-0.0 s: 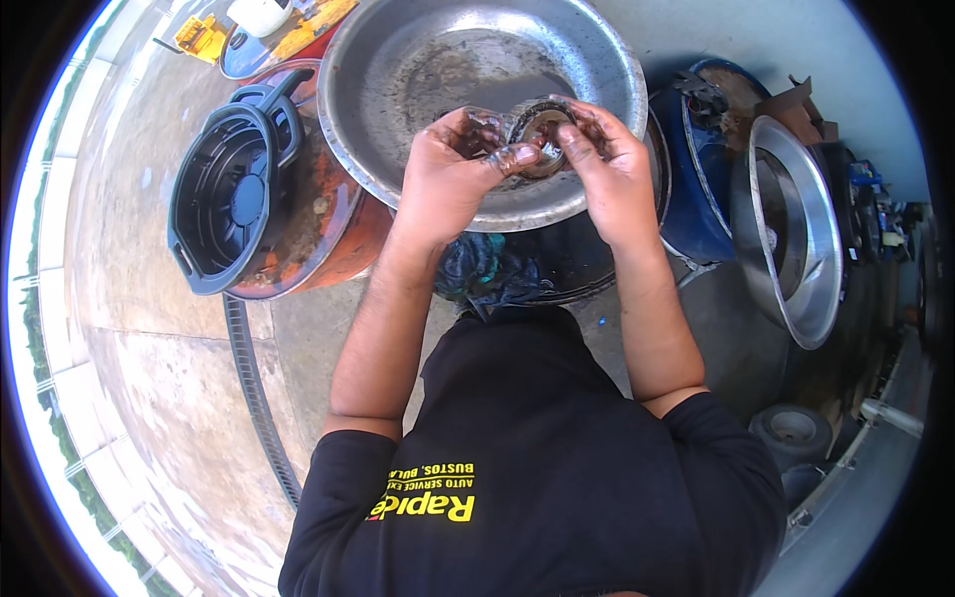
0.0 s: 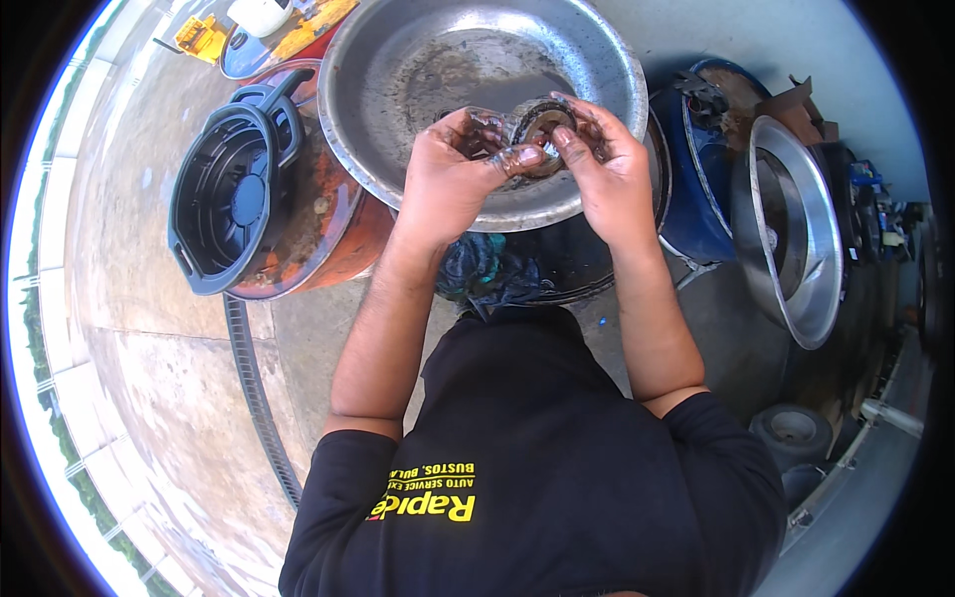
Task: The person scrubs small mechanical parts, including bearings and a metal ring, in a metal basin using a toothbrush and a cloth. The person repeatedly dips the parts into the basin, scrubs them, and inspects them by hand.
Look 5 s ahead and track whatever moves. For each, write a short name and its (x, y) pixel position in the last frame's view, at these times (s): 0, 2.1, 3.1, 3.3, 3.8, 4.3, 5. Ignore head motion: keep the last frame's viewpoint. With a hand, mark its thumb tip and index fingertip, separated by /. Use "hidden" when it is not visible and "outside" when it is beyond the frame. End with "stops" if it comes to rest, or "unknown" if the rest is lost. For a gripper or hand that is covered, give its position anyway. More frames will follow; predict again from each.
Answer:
large tapered roller bearing: (542, 134) (518, 157) (513, 164) (512, 167) (516, 178) (520, 174) (584, 191)
left hand: (534, 154)/(515, 136) (537, 207)/(531, 123) (526, 211)/(505, 122) (518, 216)/(503, 125) (521, 186)/(511, 132) (528, 211)/(518, 130) (466, 121)/(455, 96)
right hand: (555, 134)/(552, 102) (538, 166)/(515, 155) (546, 166)/(516, 156) (542, 171)/(514, 162) (544, 176)/(518, 169) (550, 172)/(523, 166) (618, 189)/(593, 178)

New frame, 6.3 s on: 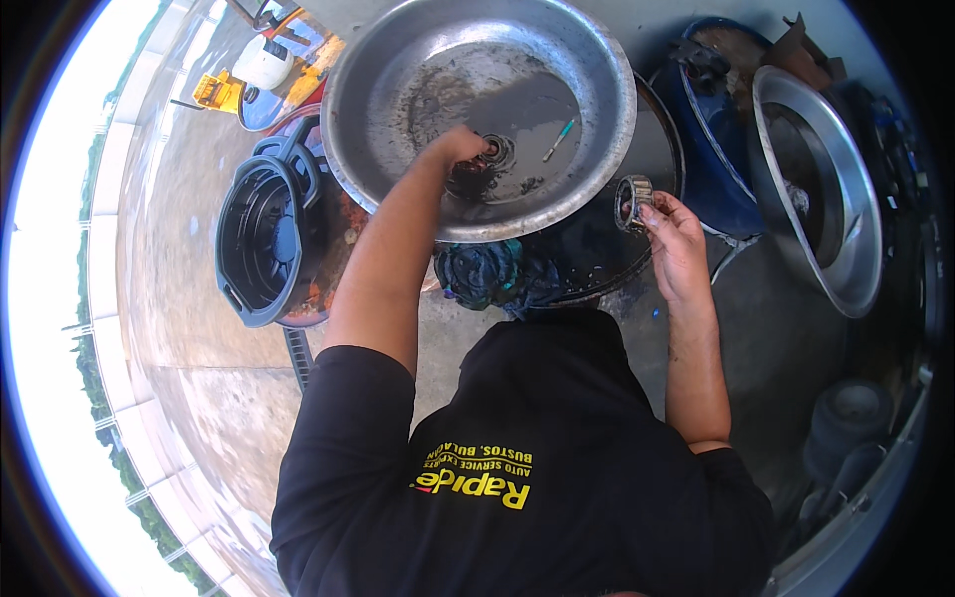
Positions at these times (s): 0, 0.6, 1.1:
left hand: (498, 149)/(488, 152) (458, 167)/(446, 149) (452, 163)/(441, 142)

